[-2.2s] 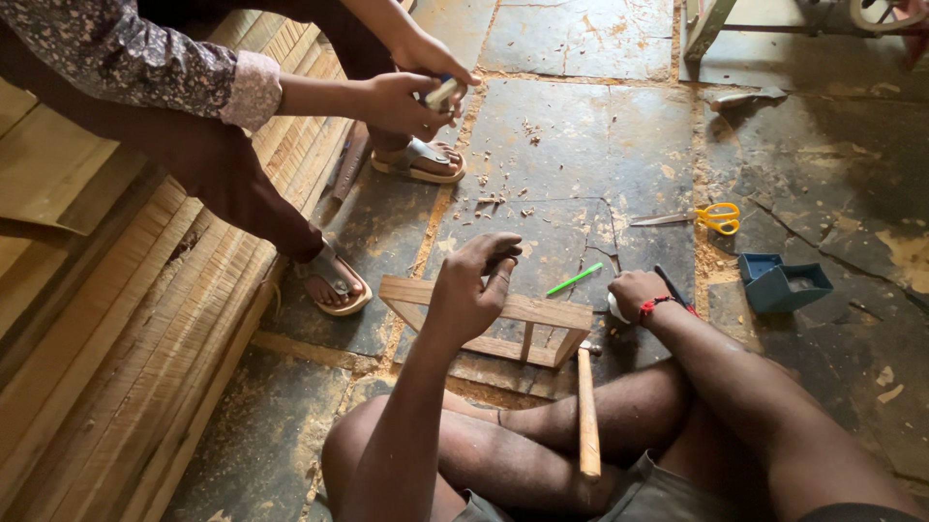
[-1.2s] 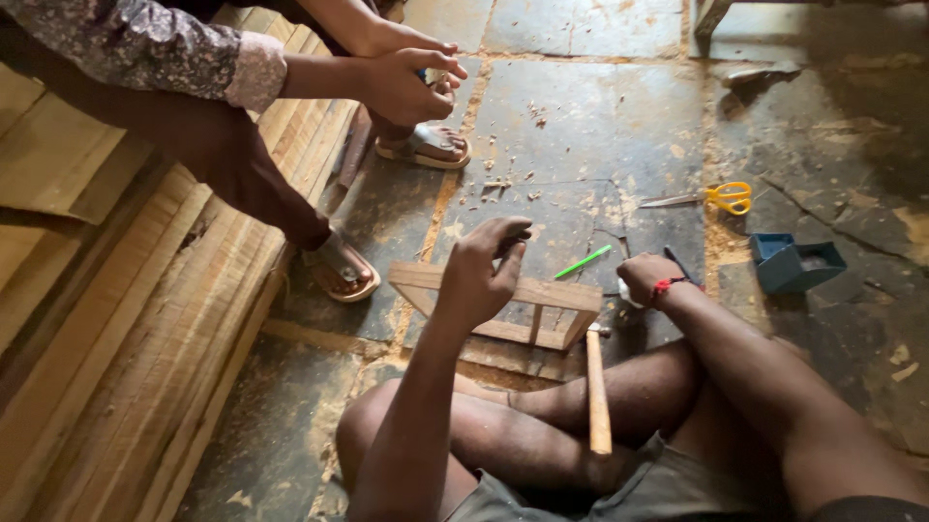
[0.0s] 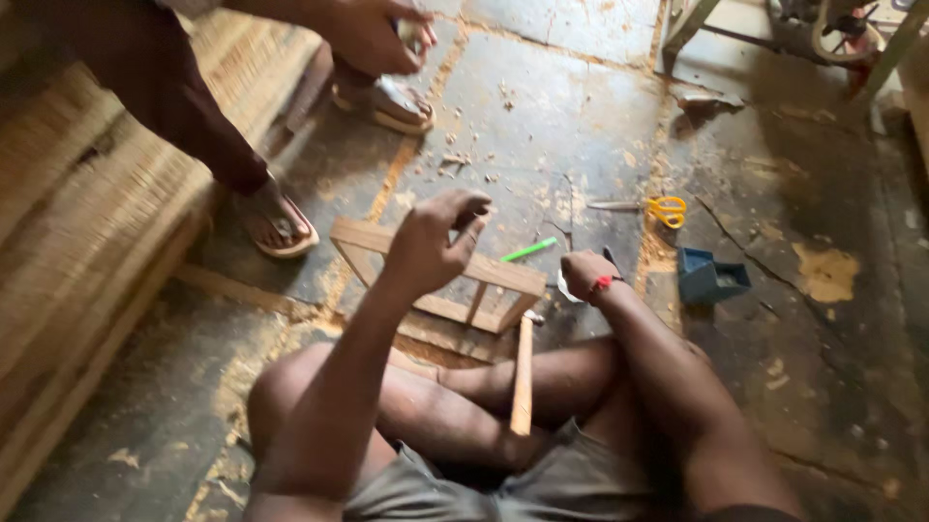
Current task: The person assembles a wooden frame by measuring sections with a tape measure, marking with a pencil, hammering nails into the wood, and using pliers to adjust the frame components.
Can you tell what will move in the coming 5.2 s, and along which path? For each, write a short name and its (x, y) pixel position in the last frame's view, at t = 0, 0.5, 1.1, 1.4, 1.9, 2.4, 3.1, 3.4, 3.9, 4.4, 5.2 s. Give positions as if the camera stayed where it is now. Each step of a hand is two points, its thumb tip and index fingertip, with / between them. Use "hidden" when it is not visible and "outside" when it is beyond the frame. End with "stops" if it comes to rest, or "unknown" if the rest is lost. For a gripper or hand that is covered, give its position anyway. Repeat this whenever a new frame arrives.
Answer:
wooden-handled hammer: (524, 368) (524, 368) (524, 368) (524, 368) (524, 368) (524, 368) (524, 368) (524, 368) (524, 368) (524, 368) (538, 344)
left hand: (479, 221)/(485, 203) (485, 237)/(489, 213) (497, 252)/(494, 241) (495, 250)/(493, 243) (494, 249)/(492, 243) (477, 237)/(474, 231) (492, 235)/(491, 222) (496, 237)/(496, 229) (494, 226)/(495, 209) (496, 238)/(493, 231) (495, 250)/(500, 242)
right hand: (575, 273)/(572, 275) (554, 230)/(548, 234) (512, 245)/(509, 248) (509, 246)/(506, 251) (503, 250)/(502, 257) (499, 251)/(497, 255) (501, 239)/(496, 241) (503, 237)/(499, 240) (551, 221)/(504, 201) (518, 331)/(507, 312) (551, 340)/(540, 329)

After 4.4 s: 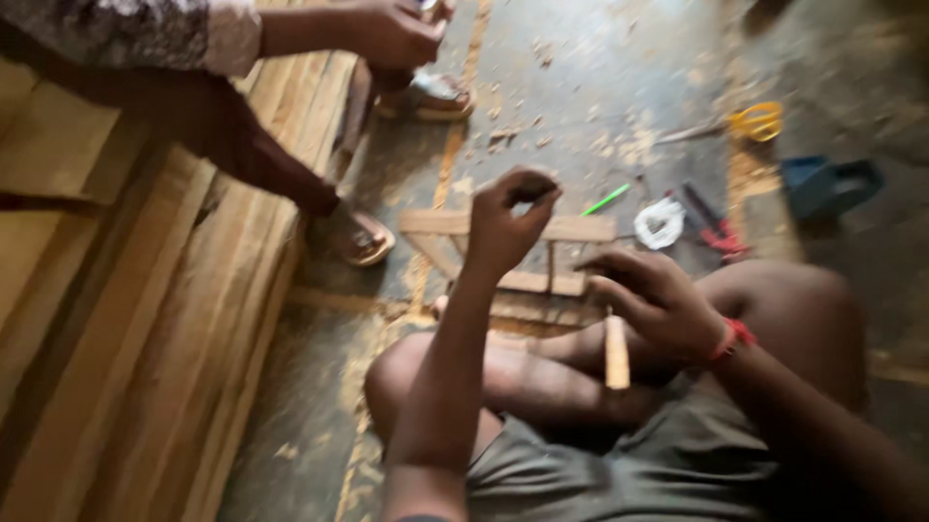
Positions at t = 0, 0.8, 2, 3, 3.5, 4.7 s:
wooden-handled hammer: (615, 345) (623, 296) (767, 196) (658, 228) (649, 216) (651, 216)
left hand: (555, 194)/(551, 188) (555, 206)/(559, 197) (551, 210)/(552, 198) (556, 210)/(555, 182) (561, 209)/(545, 170) (559, 208)/(552, 164)
right hand: (593, 284)/(578, 266) (637, 290)/(623, 280) (693, 269)/(701, 254) (717, 289)/(721, 238) (721, 283)/(716, 219) (720, 284)/(718, 223)

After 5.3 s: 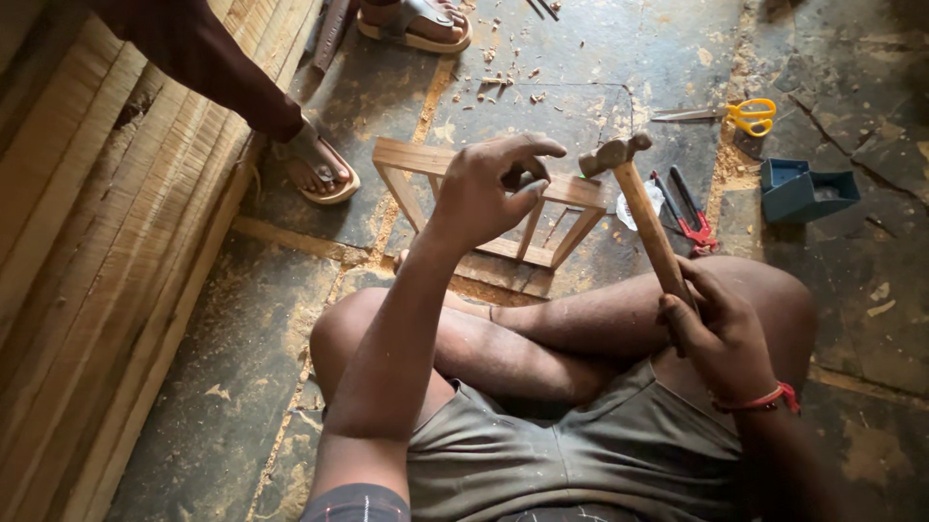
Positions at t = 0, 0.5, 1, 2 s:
wooden-handled hammer: (646, 225) (632, 248) (634, 248) (655, 229)
left hand: (540, 187)/(562, 150) (540, 186)/(560, 155) (538, 190)/(561, 156) (541, 171)/(543, 162)
right hand: (667, 302)/(667, 260) (657, 309)/(661, 274) (654, 308)/(657, 277) (652, 296)/(662, 263)

